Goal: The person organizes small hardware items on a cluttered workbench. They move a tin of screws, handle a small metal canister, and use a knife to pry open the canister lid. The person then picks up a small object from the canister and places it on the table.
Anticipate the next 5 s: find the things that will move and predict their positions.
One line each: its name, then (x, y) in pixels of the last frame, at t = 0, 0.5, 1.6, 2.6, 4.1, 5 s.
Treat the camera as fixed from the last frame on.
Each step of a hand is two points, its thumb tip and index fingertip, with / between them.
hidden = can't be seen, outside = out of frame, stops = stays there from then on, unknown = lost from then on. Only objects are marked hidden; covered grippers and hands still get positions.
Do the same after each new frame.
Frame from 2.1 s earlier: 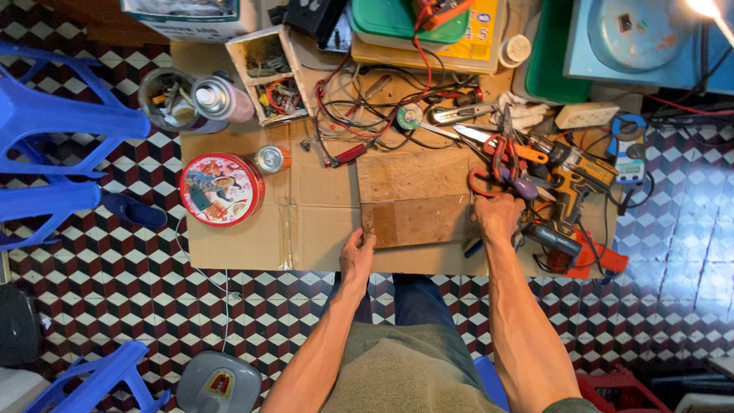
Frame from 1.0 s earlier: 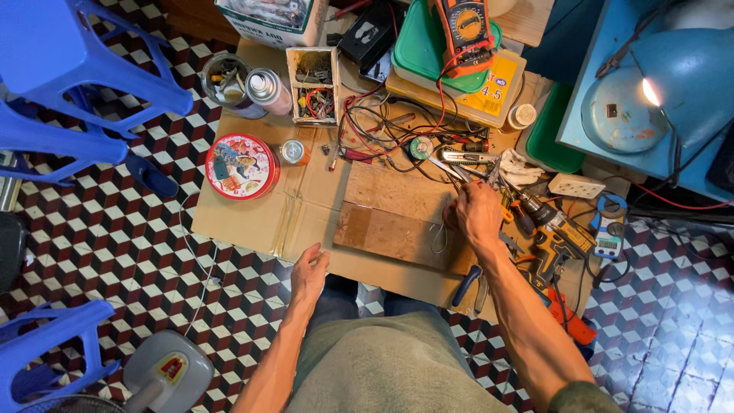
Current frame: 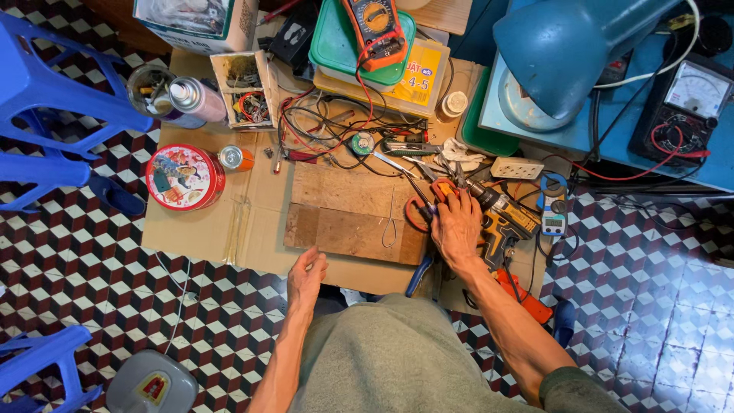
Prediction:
silver and green utility knife: (411, 148) (406, 150) (392, 252) (469, 252) stops
orange-handled knife: (434, 181) (434, 181) (434, 181) (438, 191) (413, 245) (355, 234)
left hand: (321, 256)/(315, 248) (296, 280)/(293, 272) (387, 242)/(393, 247) (334, 268)/(331, 259) (393, 240)/(405, 238) (245, 298)/(241, 290)
right hand: (437, 218)/(440, 206) (387, 153)/(386, 141) (412, 267)/(400, 267) (448, 215)/(452, 212) (438, 304)/(434, 279) (343, 247)/(342, 240)

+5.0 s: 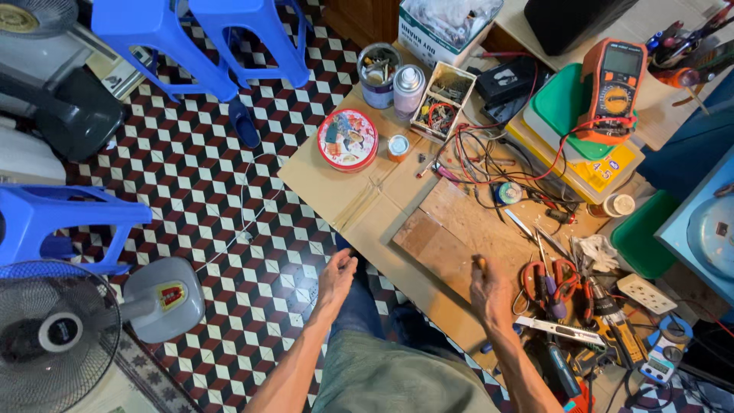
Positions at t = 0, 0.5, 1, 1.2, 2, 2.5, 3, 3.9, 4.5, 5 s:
round red tin of screws: (349, 142) (343, 139) (347, 142) (349, 146) (358, 144) (355, 148) (362, 127) (384, 161) stops
red illustrated tin lid with gold underside: (347, 139) (343, 135) (348, 139) (350, 144) (359, 142) (356, 147) (364, 126) (385, 161) stops
small orange can: (398, 148) (390, 142) (487, 254) (490, 265) (499, 264) stops
orange-handled knife: (478, 262) (484, 253) (490, 245) (495, 260) (398, 201) stops
dark teal plastic piece: hidden (328, 127) (324, 123) (325, 128) (324, 149) (324, 125) (327, 112) hidden hidden (371, 132)
left hand: (355, 259)/(348, 250) (325, 129)/(306, 121) (336, 125)/(329, 115) (341, 132)/(335, 120) (322, 135)/(332, 138) (332, 120)/(333, 125) (332, 110)/(335, 116) (372, 129)/(379, 138) (399, 142)/(402, 143) (390, 130)/(375, 148)
right hand: (476, 266)/(475, 260) (381, 141)/(396, 114) (470, 234)/(500, 239) (475, 254)/(514, 256) (385, 199)/(390, 206) (370, 166)/(381, 166) (341, 103)/(350, 99) (365, 107)/(374, 119) (369, 117)/(377, 132) (385, 119)/(391, 125)

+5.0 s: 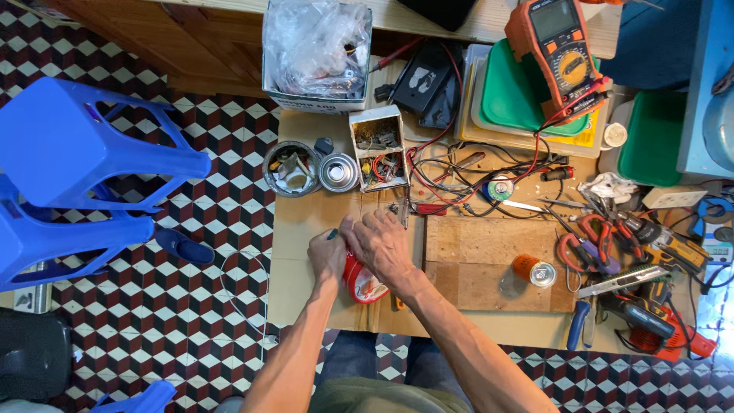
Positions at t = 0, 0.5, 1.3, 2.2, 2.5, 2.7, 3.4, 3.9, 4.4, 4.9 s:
round red tin of screws: (369, 268) (371, 258) (354, 249) stops
red illustrated tin lid with gold underside: (372, 273) (387, 267) (470, 237) stops
dark teal plastic piece: (333, 235) (331, 221) hidden (420, 286) (424, 284) (431, 299) (438, 307) (439, 307) (438, 307) (428, 299)
dark teal plastic piece with a hole: hidden hidden (358, 260) (431, 282) (462, 282) (473, 275) (472, 275) (473, 282) (475, 283) (467, 282)
left hand: (350, 219)/(348, 247) (347, 213)/(336, 224) (324, 260)/(336, 264) (420, 277)/(432, 260) (433, 297)/(427, 251) (440, 310)/(428, 266) (442, 319)/(444, 261) (442, 321)/(444, 260) (443, 321)/(443, 260) (433, 311)/(428, 252)
right hand: (346, 234)/(355, 234) (353, 284)/(377, 292) (378, 277)/(382, 266) (428, 303)/(441, 268) (462, 299)/(477, 258) (479, 282)/(491, 257) (481, 282)/(488, 259) (480, 287)/(486, 263) (471, 286)/(488, 266) (472, 286)/(486, 268)

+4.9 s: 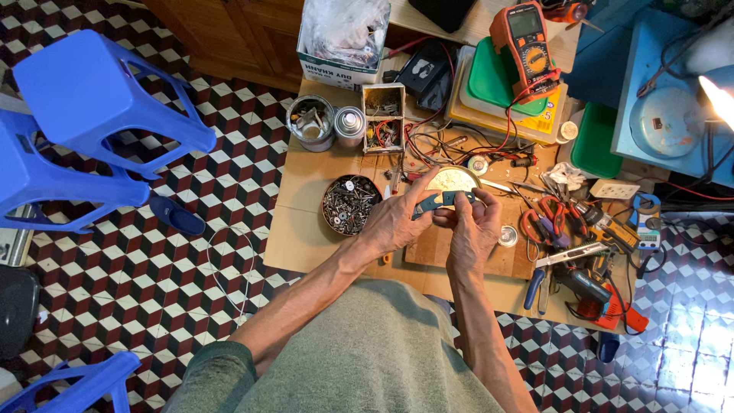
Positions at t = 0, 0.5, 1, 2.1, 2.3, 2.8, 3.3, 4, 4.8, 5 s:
round red tin of screws: (352, 204) (352, 204) (352, 204) (352, 204) (352, 204) (352, 204) (352, 204) (361, 208) (371, 206) (404, 231)
red illustrated tin lid with gold underside: (452, 192) (452, 192) (452, 192) (452, 192) (452, 192) (457, 194) (395, 169) (364, 196) (382, 195) (419, 217)
dark teal plastic piece: (428, 203) (429, 203) (434, 207) (383, 207) (369, 201) hidden hidden hidden hidden hidden
dark teal plastic piece with a hole: (458, 197) (457, 198) (462, 201) (390, 200) (376, 193) hidden hidden hidden hidden hidden
left hand: (430, 214)/(432, 164) (432, 215)/(435, 164) (434, 220)/(445, 166) (387, 214)/(389, 190) (371, 211)/(363, 184) (380, 213)/(376, 177) (341, 190)/(333, 176) (340, 199)/(334, 192) (364, 194)/(344, 187) (397, 214)/(382, 201)
right hand: (462, 197)/(472, 190) (463, 196)/(471, 191) (465, 200)/(472, 193) (443, 227)/(455, 221) (471, 222)/(482, 225) (477, 219)/(482, 221) (397, 215)/(396, 195) (389, 210)/(392, 207) (407, 202)/(396, 208) (439, 204)/(422, 216)

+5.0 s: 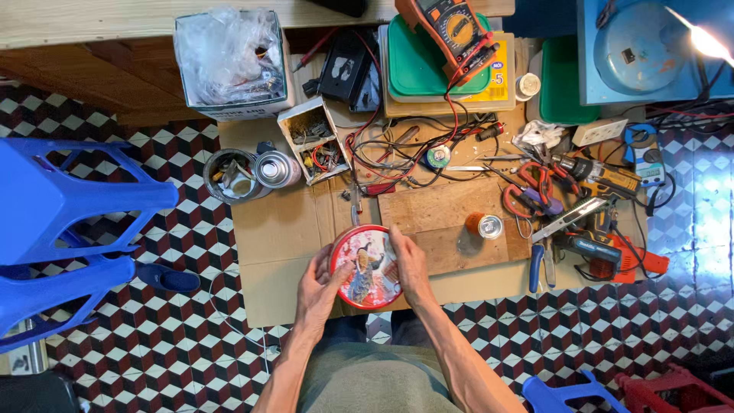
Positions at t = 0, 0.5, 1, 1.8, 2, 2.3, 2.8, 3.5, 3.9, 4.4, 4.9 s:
round red tin of screws: (367, 268) (366, 277) (263, 270) (248, 244) (245, 242) (241, 242) (237, 240) (239, 214) (238, 210) (252, 182) (250, 177)
red illustrated tin lid with gold underside: (369, 267) (360, 283) (250, 274) (228, 243) (226, 240) (224, 242) (222, 240) (227, 211) (229, 206) (250, 181) (249, 176)
open metal can of scraps: (234, 176) (234, 176) (234, 176) (220, 252) (219, 248) (254, 243) (246, 240) (246, 214) (237, 209) (240, 178) (234, 172)
pink aerosol canister: (276, 170) (276, 170) (276, 170) (276, 170) (276, 170) (276, 170) (277, 179) (312, 250) stops
left hand: (347, 265)/(332, 246) (334, 286)/(326, 271) (234, 290)/(231, 282) (211, 260)/(221, 246) (194, 260)/(215, 246) (195, 256)/(209, 242) (191, 252)/(202, 241) (196, 221)/(200, 211) (194, 215)/(202, 207) (215, 200)/(219, 191) (327, 260)/(304, 231)
right hand: (395, 230)/(383, 242) (387, 238)/(381, 257) (230, 233)/(223, 194) (192, 289)/(168, 226) (196, 286)/(173, 222) (179, 264)/(167, 206) (250, 207)/(242, 152) (247, 164)/(234, 151) (230, 150)/(220, 145) (363, 189)/(365, 171) (404, 312)/(411, 288)

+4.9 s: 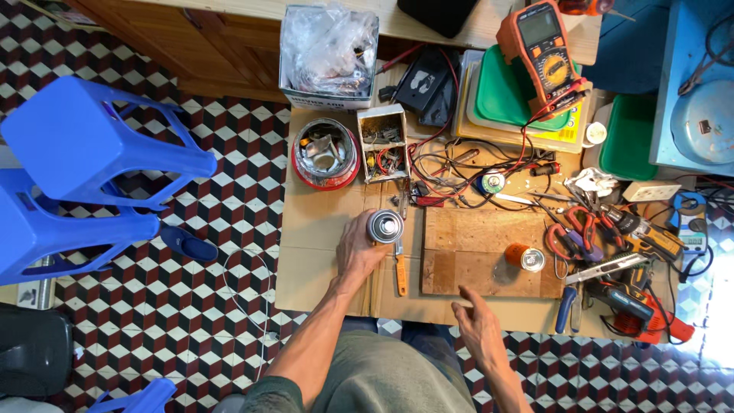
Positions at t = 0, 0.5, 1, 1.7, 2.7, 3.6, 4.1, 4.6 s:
wooden board: (491, 252) (491, 252) (491, 252) (491, 252) (491, 252) (481, 241) (489, 237) (492, 238)
small orange can: (525, 257) (525, 257) (525, 257) (525, 257) (525, 257) (568, 251) (589, 258) (588, 266)
pink aerosol canister: (384, 227) (363, 196) (364, 190) (375, 191) stops
left hand: (390, 242)/(375, 211) (378, 203)/(359, 186) (385, 214)/(367, 201) (407, 197)/(400, 186) (428, 202)/(425, 196) (468, 289)/(470, 248) (471, 286)/(452, 247) (481, 268)/(442, 247)
right hand: (455, 303)/(462, 285) (461, 307)/(468, 287) (460, 318)/(466, 298) (477, 335)/(482, 319) (519, 330)/(523, 313) (566, 263)/(578, 241) (584, 267)/(598, 242) (581, 275)/(593, 247)

